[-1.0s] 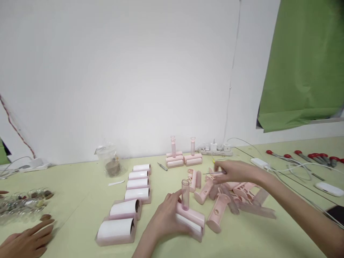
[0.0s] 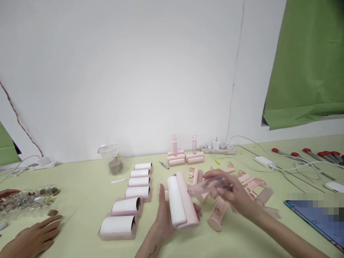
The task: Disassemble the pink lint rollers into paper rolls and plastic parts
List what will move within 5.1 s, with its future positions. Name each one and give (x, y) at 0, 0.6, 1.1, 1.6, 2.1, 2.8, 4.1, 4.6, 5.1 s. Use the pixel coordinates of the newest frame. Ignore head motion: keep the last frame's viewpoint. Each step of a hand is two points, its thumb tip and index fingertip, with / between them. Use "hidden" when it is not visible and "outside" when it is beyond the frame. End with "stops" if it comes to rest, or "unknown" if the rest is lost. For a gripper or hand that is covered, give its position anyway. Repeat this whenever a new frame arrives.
metal tweezers: (226, 187) (234, 178) (224, 174) (204, 210) (198, 200) (196, 197) (182, 192) (187, 190) (176, 170)
white lint paper roll: (176, 201) (183, 216) (178, 213) (177, 206) (182, 209) (173, 203) (164, 203) (163, 204) (166, 181)
pink plastic roller frame: (187, 199) (192, 218) (188, 213) (183, 206) (188, 203) (191, 192) (191, 203) stops
translucent pink roller cover: (176, 201) (167, 191) stops
clear pink handle tube: (203, 188) (220, 191) (220, 188) hidden hidden hidden hidden hidden hidden
left hand: (165, 186)/(187, 199) (189, 203)/(190, 210) (184, 197)/(179, 195) (182, 199)/(177, 198) (189, 204)/(184, 201) (182, 192)/(173, 192) (172, 194)/(168, 193) (170, 198)/(166, 194) (172, 182)/(168, 172)
right hand: (211, 187)/(204, 179) (216, 179)/(217, 182) (221, 173)/(225, 167) (204, 201)/(202, 214) (204, 200)/(206, 205) (198, 202)/(192, 191) (184, 191)/(178, 195) (185, 188)/(184, 194) (179, 165)/(178, 165)

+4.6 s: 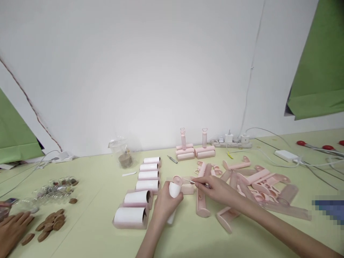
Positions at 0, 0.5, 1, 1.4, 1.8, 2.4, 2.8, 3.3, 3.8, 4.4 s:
metal tweezers: (198, 184) (186, 164) (208, 140) (229, 137) (229, 141) (231, 136) (226, 136) (203, 133) (243, 138) hidden
white lint paper roll: (173, 197) (176, 176) (176, 172) (180, 183) (178, 183) (165, 174) (122, 182) (123, 185) (126, 189) (126, 189)
white lint paper roll: (205, 154) (205, 154) (205, 154) (205, 154) (205, 154) (205, 154) (205, 154) (205, 154) (205, 157) (192, 210)
pink plastic roller frame: (205, 149) (205, 149) (205, 149) (205, 149) (205, 149) (205, 149) (205, 149) (205, 149) (212, 154) (202, 204)
translucent pink roller cover: (185, 186) (185, 186) (185, 186) (185, 186) (182, 190) (168, 180) (124, 186) (125, 190) (127, 195) (127, 195)
translucent pink roller cover: hidden hidden hidden hidden hidden hidden hidden hidden (209, 159) (193, 212)
clear pink handle tube: (204, 140) (204, 140) (204, 140) (204, 140) (204, 140) (204, 140) (204, 140) (204, 140) (225, 145) (214, 188)
pink handle end cap: (204, 130) (204, 130) hidden hidden hidden hidden hidden (204, 132) (244, 138) (235, 173)
left hand: (180, 192)/(176, 188) (182, 176)/(177, 166) (182, 174)/(177, 161) (194, 199)/(184, 172) (178, 179)/(178, 177) (166, 180)/(163, 166) (126, 181)/(117, 179) (143, 190)/(141, 174) unknown
right hand: (195, 182)/(194, 189) (189, 160)/(188, 160) (208, 139)/(201, 141) (228, 135)/(223, 141) (227, 139)/(221, 145) (233, 133)/(224, 138) (224, 131)/(216, 135) (202, 132)/(204, 133) (236, 140)/(232, 137) (231, 179)/(219, 168)

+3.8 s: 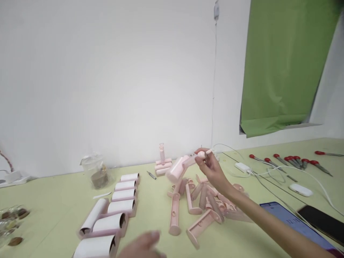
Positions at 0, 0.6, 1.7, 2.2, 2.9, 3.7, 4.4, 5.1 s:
metal tweezers: (202, 154) hidden (201, 195) (203, 200) (183, 201) (189, 183) hidden hidden
white lint paper roll: (175, 172) (165, 229) (155, 224) (155, 220) (153, 228) (154, 222) (154, 196) (160, 208)
pink plastic roller frame: (180, 168) (174, 220) (164, 215) (165, 217) hidden hidden hidden (159, 197)
translucent pink roller cover: (174, 174) (162, 228) (153, 223) (153, 219) (148, 222) (146, 215) (167, 210) (167, 210)
clear pink handle tube: (191, 161) (185, 202) (178, 198) (182, 205) (174, 208) (165, 201) (164, 185) (181, 187)
pink handle end cap: (203, 154) (199, 185) (192, 183) (198, 194) (192, 189) (185, 183) hidden hidden
right hand: (197, 156)/(196, 153) (195, 191)/(188, 181) (198, 199)/(192, 191) (194, 203)/(189, 184) (177, 200)/(184, 203) (183, 186)/(193, 191) (177, 190)/(176, 176) (173, 183)/(175, 190)

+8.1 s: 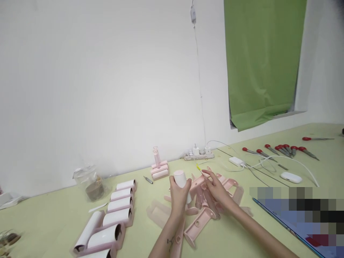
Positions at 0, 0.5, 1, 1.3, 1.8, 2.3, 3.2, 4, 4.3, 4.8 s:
metal tweezers: (174, 197) (182, 195) (162, 209) (162, 210) (164, 213) (166, 171) hidden (189, 157) (192, 155) (200, 152)
white lint paper roll: (181, 183) (146, 211) (147, 212) (148, 212) (149, 216) (148, 195) (154, 204) (162, 217) (161, 218) (142, 192)
translucent pink roller cover: (160, 214) (160, 214) (160, 214) (160, 214) (160, 214) (160, 214) (160, 214) (160, 214) (162, 226) (144, 197)
left hand: (188, 178)/(180, 178) (153, 207)/(148, 197) (154, 212)/(150, 199) (154, 213)/(150, 199) (154, 220)/(153, 208) (156, 199)/(153, 189) (165, 205)/(163, 191) (153, 201)/(148, 200) (172, 236)/(166, 206) (159, 176)/(149, 169)
right hand: (203, 176)/(203, 171) (181, 193)/(183, 200) (162, 207)/(161, 215) (161, 207)/(161, 216) (167, 211)/(170, 223) (164, 170)/(168, 171) (160, 198)/(159, 204) (188, 155)/(189, 159) (192, 153)/(191, 157) (199, 154)/(198, 154)

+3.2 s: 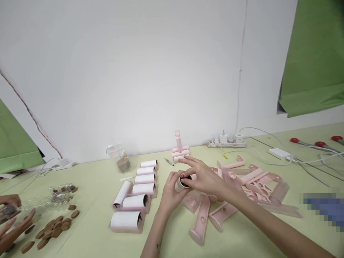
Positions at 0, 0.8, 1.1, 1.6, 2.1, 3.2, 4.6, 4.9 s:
metal tweezers: hidden (231, 141) (238, 138) (251, 134) (231, 142) (197, 206) hidden hidden
white lint paper roll: (182, 183) (186, 195) (186, 197) (165, 172) stops
pink lint roller with paper roll: (181, 156) (181, 156) (181, 156) (181, 155) (185, 161) (172, 203) (178, 179) (179, 198)
translucent pink roller cover: (191, 201) (191, 201) (188, 204) (166, 176) stops
translucent pink roller cover: hidden hidden hidden hidden (189, 162) (168, 203) (177, 193) (177, 193)
clear pink handle tube: (179, 145) (179, 145) (179, 145) (179, 145) (179, 151) hidden (197, 166) (195, 185)
left hand: (190, 186)/(188, 173) (175, 180)/(170, 179) (195, 213)/(189, 187) (180, 159)/(170, 151) (184, 149)/(182, 147) (201, 208)/(197, 209) (165, 179)/(163, 173) (178, 181)/(186, 195)
right hand: (185, 179)/(184, 184) (232, 138)/(230, 143) (239, 135)/(234, 140) (250, 136)/(245, 138) (227, 137)/(219, 143) (200, 197)/(200, 196) (200, 159)/(198, 157) (186, 184)/(192, 186)

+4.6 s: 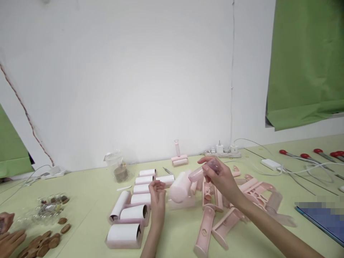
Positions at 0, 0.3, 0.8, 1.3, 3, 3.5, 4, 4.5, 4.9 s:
metal tweezers: hidden hidden hidden hidden hidden hidden (176, 193) (183, 195) (188, 205)
pink lint roller with paper roll: (180, 187) (182, 203) (185, 205) (174, 199) hidden (179, 209) (162, 210) (168, 207) (178, 204)
clear pink handle tube: (198, 173) (197, 192) (202, 193) (194, 191) hidden hidden hidden hidden hidden
left hand: (167, 187)/(163, 181) (179, 190)/(187, 204) (186, 194)/(194, 210) (181, 189)/(181, 194) unknown
right hand: (201, 167)/(198, 165) (188, 191)/(193, 194) (192, 195)/(200, 197) (197, 201)/(195, 183) unknown

